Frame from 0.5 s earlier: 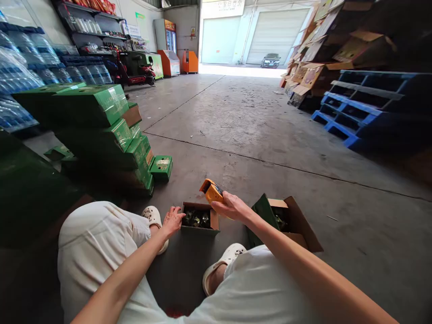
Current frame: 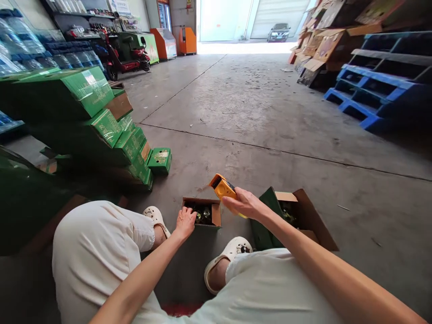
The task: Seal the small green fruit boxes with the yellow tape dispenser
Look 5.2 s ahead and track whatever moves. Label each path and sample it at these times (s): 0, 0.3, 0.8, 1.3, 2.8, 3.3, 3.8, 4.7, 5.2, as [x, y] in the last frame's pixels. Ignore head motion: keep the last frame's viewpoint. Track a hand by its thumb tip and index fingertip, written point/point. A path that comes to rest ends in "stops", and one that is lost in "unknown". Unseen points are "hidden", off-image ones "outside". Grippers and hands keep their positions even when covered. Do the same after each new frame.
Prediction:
yellow tape dispenser: [225, 190] [224, 193] [230, 201] [232, 198] [234, 206] [229, 205] [233, 207] [234, 211] [235, 214]
left hand: [190, 219]/[196, 215] [193, 220]/[194, 209] [190, 220]/[194, 208] [212, 237]/[207, 218] [193, 215]/[196, 205] [192, 218]/[196, 206] [195, 219]/[197, 219] [180, 209]/[180, 199] [188, 212]/[184, 204]
right hand: [224, 198]/[232, 201] [224, 201]/[231, 204] [229, 206]/[238, 210] [231, 202]/[240, 207] [231, 210]/[242, 212] [229, 209]/[240, 209] [233, 211]/[242, 213] unknown

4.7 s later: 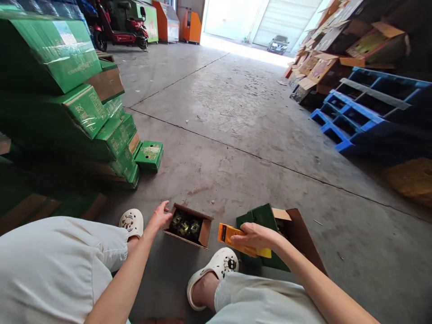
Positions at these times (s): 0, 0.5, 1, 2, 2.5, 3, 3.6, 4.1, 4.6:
yellow tape dispenser: [232, 229] [233, 232] [218, 222] [217, 222] [217, 223] [227, 195] [158, 175] [161, 182] [160, 184]
left hand: [169, 216]/[169, 204] [177, 218]/[173, 208] [178, 219]/[175, 205] [183, 200]/[179, 202] [180, 221]/[173, 204] [181, 203]/[177, 202] [170, 170]/[164, 174] [171, 180]/[167, 177] [168, 181]/[166, 179]

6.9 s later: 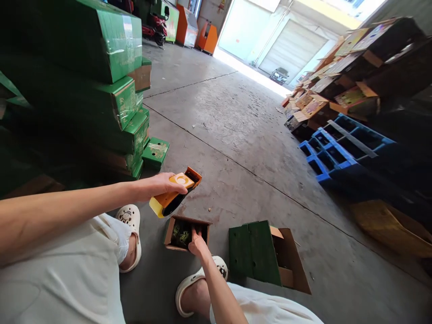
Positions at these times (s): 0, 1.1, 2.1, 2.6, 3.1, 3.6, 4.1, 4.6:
yellow tape dispenser: [175, 193] [175, 189] [175, 192] [177, 197] [175, 205] [201, 200] [226, 205] [219, 218]
left hand: [189, 190]/[183, 184] [189, 190]/[182, 183] [189, 191]/[182, 184] [190, 198]/[183, 190] [189, 207]/[183, 195] [210, 208]/[201, 185] [185, 212]/[178, 202] [178, 225]/[169, 214]
right hand: [189, 239]/[190, 226] [176, 239]/[181, 220] [186, 236]/[186, 226] [178, 236]/[175, 230] [176, 238]/[173, 233] [222, 213]/[216, 219] [226, 207]/[222, 197] unknown

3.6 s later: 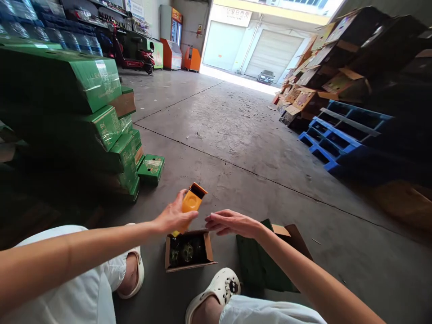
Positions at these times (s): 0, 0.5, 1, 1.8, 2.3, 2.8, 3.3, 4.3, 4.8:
small green fruit box: [189, 250] [189, 250] [187, 249] [186, 249] [187, 248] [188, 246] [186, 243] [186, 243] [183, 239]
yellow tape dispenser: [189, 207] [219, 210] [216, 225] [213, 245] [219, 233] [210, 228] [210, 227] [207, 221] [204, 229]
left hand: [197, 213]/[188, 193] [178, 223]/[171, 214] [176, 240]/[167, 230] [180, 225]/[174, 229] [174, 241]/[167, 229] [186, 258]/[186, 239] [193, 252]/[190, 230] [189, 264]/[191, 229] [182, 251]/[194, 228]
right hand: [210, 217]/[207, 225] [218, 212]/[215, 203] unknown

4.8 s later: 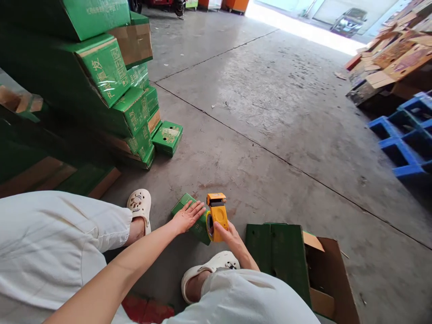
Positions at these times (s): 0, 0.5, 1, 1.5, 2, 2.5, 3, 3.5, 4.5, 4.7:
yellow tape dispenser: [217, 217] [206, 214] [203, 215] [200, 214] [198, 214] [200, 214] [201, 220] stops
left hand: [191, 228]/[206, 210] [189, 230]/[204, 213] [188, 231]/[203, 214] [179, 200]/[181, 193] [190, 195]/[186, 200] [184, 192]/[183, 195] [165, 185]/[164, 189] [177, 197]/[178, 200] [182, 214]/[192, 195] [181, 214]/[192, 196]
right hand: [215, 221]/[213, 218] [209, 213]/[207, 221] [206, 212]/[205, 221] [202, 213]/[201, 221] [197, 213]/[198, 221] [198, 212]/[202, 222] [198, 218]/[208, 227] unknown

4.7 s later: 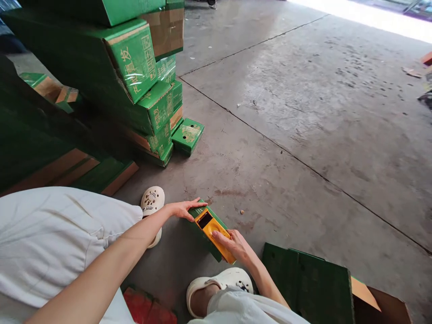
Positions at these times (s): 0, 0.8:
yellow tape dispenser: [215, 234] [228, 248]
left hand: [193, 223]/[206, 204] [195, 233]/[211, 207]
right hand: [213, 233]/[221, 244] [223, 242]/[230, 250]

